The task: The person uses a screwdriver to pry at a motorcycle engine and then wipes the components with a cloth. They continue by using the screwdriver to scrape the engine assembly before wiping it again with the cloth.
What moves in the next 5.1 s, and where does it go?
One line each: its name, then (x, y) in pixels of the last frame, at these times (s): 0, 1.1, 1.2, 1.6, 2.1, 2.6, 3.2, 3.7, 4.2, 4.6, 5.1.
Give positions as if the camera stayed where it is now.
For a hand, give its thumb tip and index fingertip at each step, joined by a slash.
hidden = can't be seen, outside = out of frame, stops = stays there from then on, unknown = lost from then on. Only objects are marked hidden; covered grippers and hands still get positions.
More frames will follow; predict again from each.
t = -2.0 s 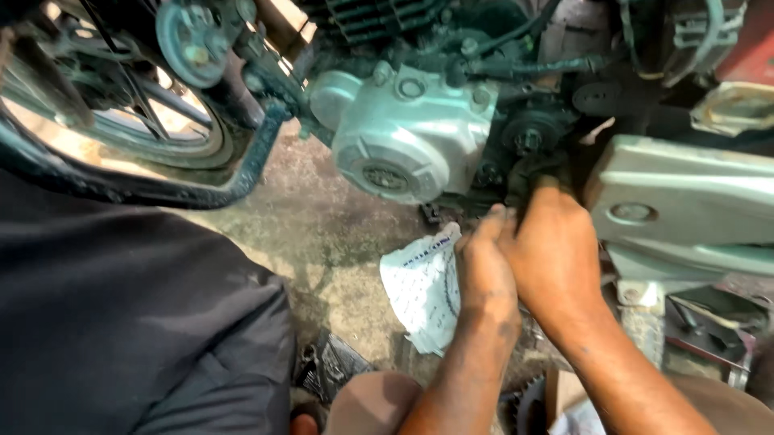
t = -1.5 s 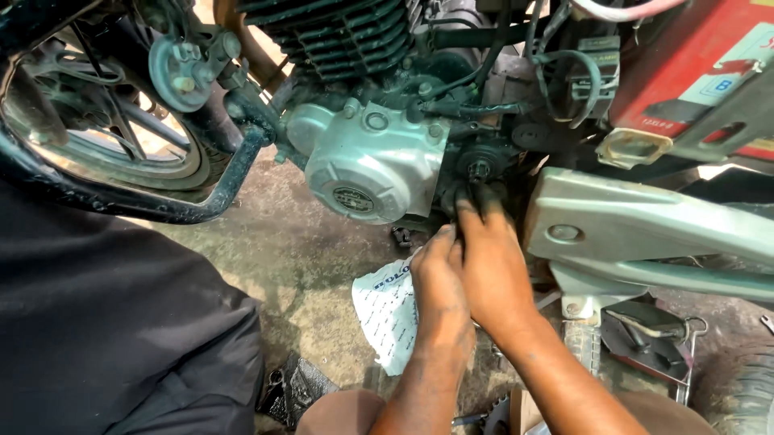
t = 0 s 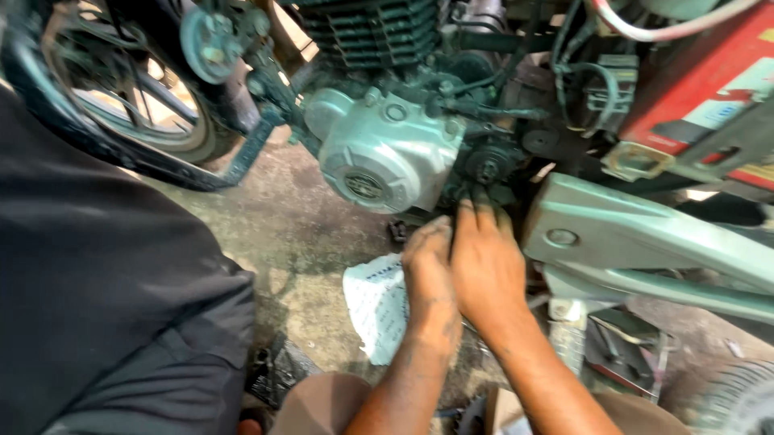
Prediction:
dirty grey-brown cloth: (474, 196) (480, 196) (486, 180) (502, 165) (487, 152) (489, 158) (488, 162) (497, 158) (490, 171) (476, 168) (492, 175)
left hand: (441, 233)/(451, 218) (443, 220)/(463, 203) (448, 218)/(469, 198) (454, 220)/(477, 196) (450, 219)/(471, 211) (439, 223)/(458, 217) (445, 237)/(448, 200) (434, 229)/(451, 212) (400, 234)/(421, 226) (408, 235)/(427, 230) (400, 235)/(419, 230)
right hand: (451, 242)/(472, 199) (470, 232)/(480, 191) (478, 230)/(489, 180) (469, 213)/(483, 175) (498, 222)/(486, 196) (480, 224)/(464, 178) (470, 219)/(472, 195) (469, 173)/(499, 164) (483, 177)/(518, 176) (463, 185)/(488, 190) (481, 191)/(471, 195)

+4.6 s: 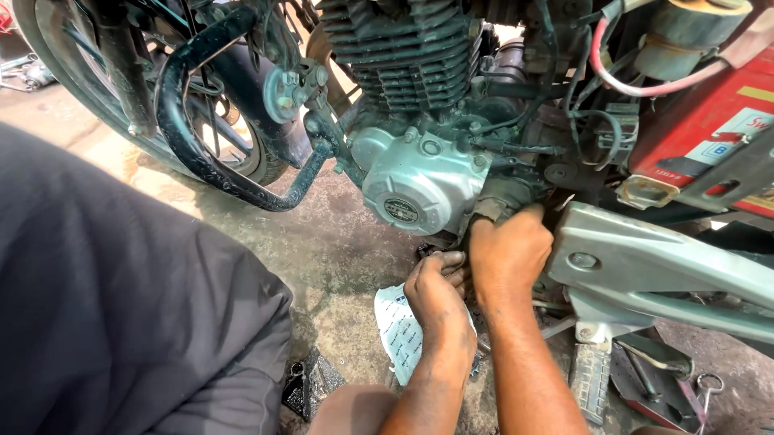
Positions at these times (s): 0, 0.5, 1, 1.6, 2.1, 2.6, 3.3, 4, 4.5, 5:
dirty grey-brown cloth: (504, 199) (517, 206) (525, 257) (513, 249) (553, 207) (549, 216) (541, 198) (533, 193) (552, 179) (533, 210)
left hand: (441, 258)/(458, 255) (434, 259)/(450, 254) (478, 260)/(478, 264) (543, 252)/(490, 235) (562, 240)/(550, 206) (550, 213)/(539, 216) (564, 227)/(558, 210) (529, 188)/(514, 187) (563, 213)/(564, 188) (513, 213)/(494, 212)
right hand: (492, 215)/(515, 220) (507, 220)/(497, 223) (506, 268)/(499, 275) (572, 345)/(578, 317) (586, 353)/(586, 326) (618, 353)/(619, 328) (699, 342)/(693, 320) outside outside outside

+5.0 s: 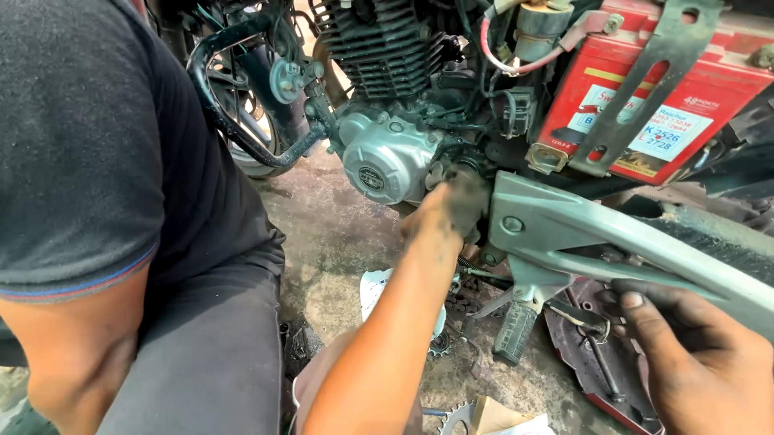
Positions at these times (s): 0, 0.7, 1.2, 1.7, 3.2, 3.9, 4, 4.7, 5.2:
dirty grey-brown cloth: (460, 187) (450, 166) (451, 163) (451, 163) (462, 184) (446, 205) (441, 185) (455, 179) (446, 173)
left hand: (441, 188)/(428, 188) (460, 177)/(444, 166) (443, 174)/(431, 169) (457, 194)/(465, 172) (487, 183)/(472, 185) (438, 192)/(429, 199) (442, 185)/(427, 180) (468, 198)/(459, 194) (467, 191)/(455, 193)
right hand: (636, 303)/(630, 290) (602, 313)/(600, 297) (593, 312)/(593, 300) (588, 320)/(587, 304) (568, 324)/(563, 313) (560, 314)/(560, 307) (560, 316)/(559, 308) (553, 318)/(551, 311) (559, 319)/(557, 314)

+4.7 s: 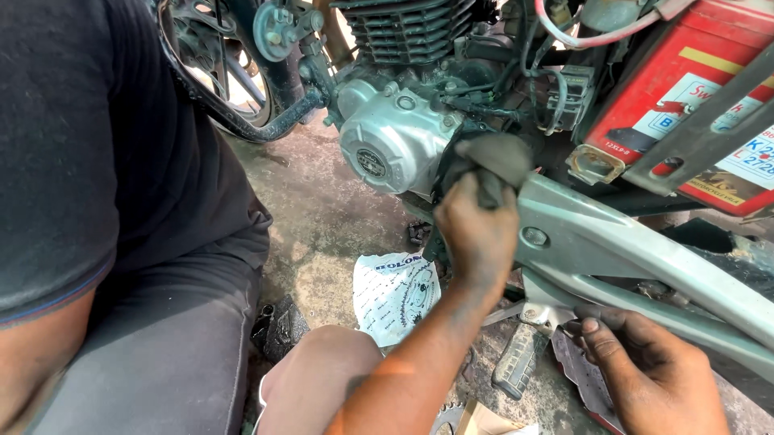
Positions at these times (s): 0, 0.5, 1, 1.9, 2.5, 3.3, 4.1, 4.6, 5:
dirty grey-brown cloth: (493, 163) (482, 155) (503, 163) (473, 176) (475, 181) (484, 182) (504, 185) (496, 167) (488, 164)
left hand: (507, 186)/(497, 181) (504, 178)/(489, 179) (527, 175)/(512, 179) (503, 176)/(500, 197) (493, 179)/(483, 190) (525, 172)/(518, 179) (516, 181)/(511, 176) (505, 170)/(479, 161) (494, 166)/(488, 165)
right hand: (589, 330)/(586, 321) (596, 332)/(593, 325) (616, 332)/(612, 324) (627, 331)/(623, 322) (604, 334)/(600, 324) (589, 335)/(580, 321) (607, 324)/(601, 320) (612, 324)/(604, 317) (614, 325)/(608, 320)

